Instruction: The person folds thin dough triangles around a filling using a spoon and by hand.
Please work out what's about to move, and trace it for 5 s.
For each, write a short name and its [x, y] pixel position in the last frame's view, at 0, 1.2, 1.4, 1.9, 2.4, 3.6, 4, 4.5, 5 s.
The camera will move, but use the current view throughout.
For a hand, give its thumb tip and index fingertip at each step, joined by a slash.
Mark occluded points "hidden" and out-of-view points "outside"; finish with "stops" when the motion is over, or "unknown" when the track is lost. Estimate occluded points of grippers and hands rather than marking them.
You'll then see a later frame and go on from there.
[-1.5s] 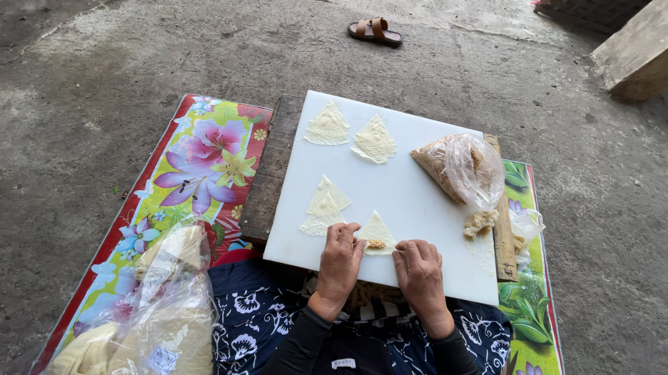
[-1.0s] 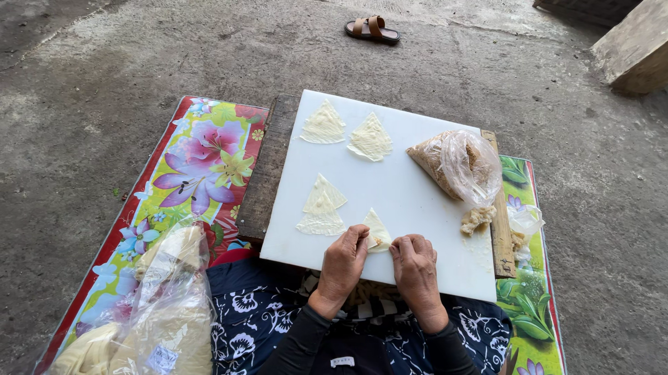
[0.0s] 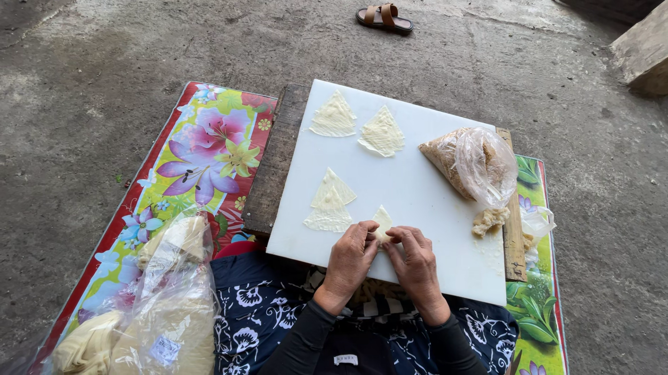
thin dough triangle: [382, 229] [383, 233] [383, 233] [384, 230] [382, 227] [386, 213] [388, 215] hidden hidden
thin dough triangle: [328, 216] [328, 216] [328, 216] [328, 216] [328, 216] [328, 216] [328, 216] [340, 212] [384, 211]
left hand: [379, 241]/[376, 224] [375, 244]/[376, 235] [376, 240]/[374, 234] [378, 245]/[376, 237] [378, 235]/[371, 229] [368, 226]/[366, 217] [323, 222]/[308, 210] [334, 216]/[325, 213] [378, 212]/[375, 215]
right hand: [386, 244]/[389, 232] [390, 247]/[387, 238] [388, 245]/[386, 236] [384, 243]/[383, 239] [383, 238]/[384, 235] [376, 228]/[392, 191] [389, 221]/[391, 217] [387, 276]/[389, 258] [495, 228]/[498, 226]

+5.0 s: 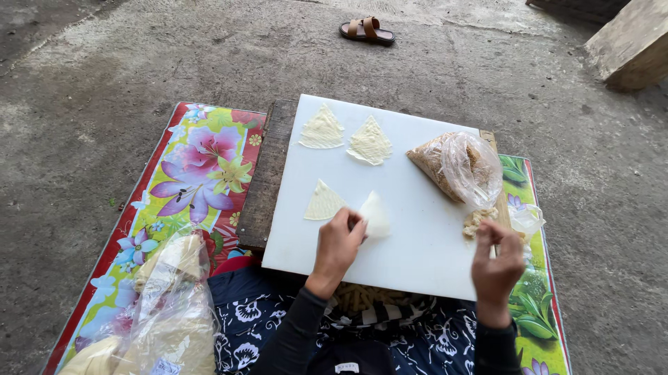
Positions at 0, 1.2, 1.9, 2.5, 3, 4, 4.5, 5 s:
thin dough triangle: [374, 218] [361, 233] stops
small spoon: hidden [478, 183] [366, 235] [382, 227] [474, 178] [379, 228] [373, 229] [494, 180]
left hand: [367, 219]/[365, 222] [344, 227]/[342, 224] [339, 230]/[338, 225] [340, 229]/[338, 225] [338, 227]/[336, 225] [336, 227]/[336, 225] [336, 228]/[336, 226] [343, 229]/[342, 225]
right hand: [483, 228]/[486, 226] [497, 199]/[494, 193] [389, 247]/[381, 236] [409, 243]/[406, 236] [479, 192]/[478, 192] [399, 233]/[396, 228] [391, 237]/[390, 231] [515, 190]/[513, 187]

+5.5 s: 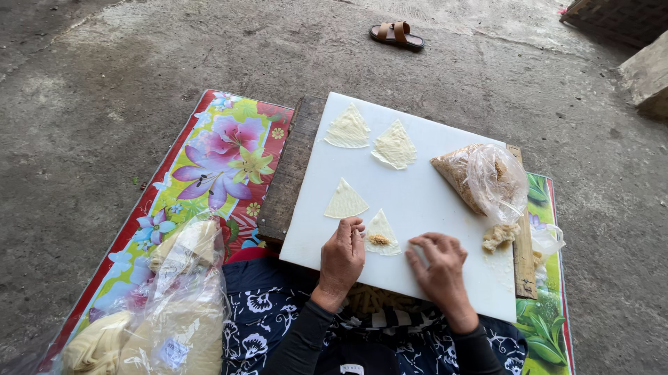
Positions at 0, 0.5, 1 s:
left hand: [358, 230]/[358, 220] [370, 238]/[367, 225] [372, 240]/[367, 224]
right hand: [409, 254]/[414, 241] [395, 250]/[396, 246] [394, 244]/[390, 237]

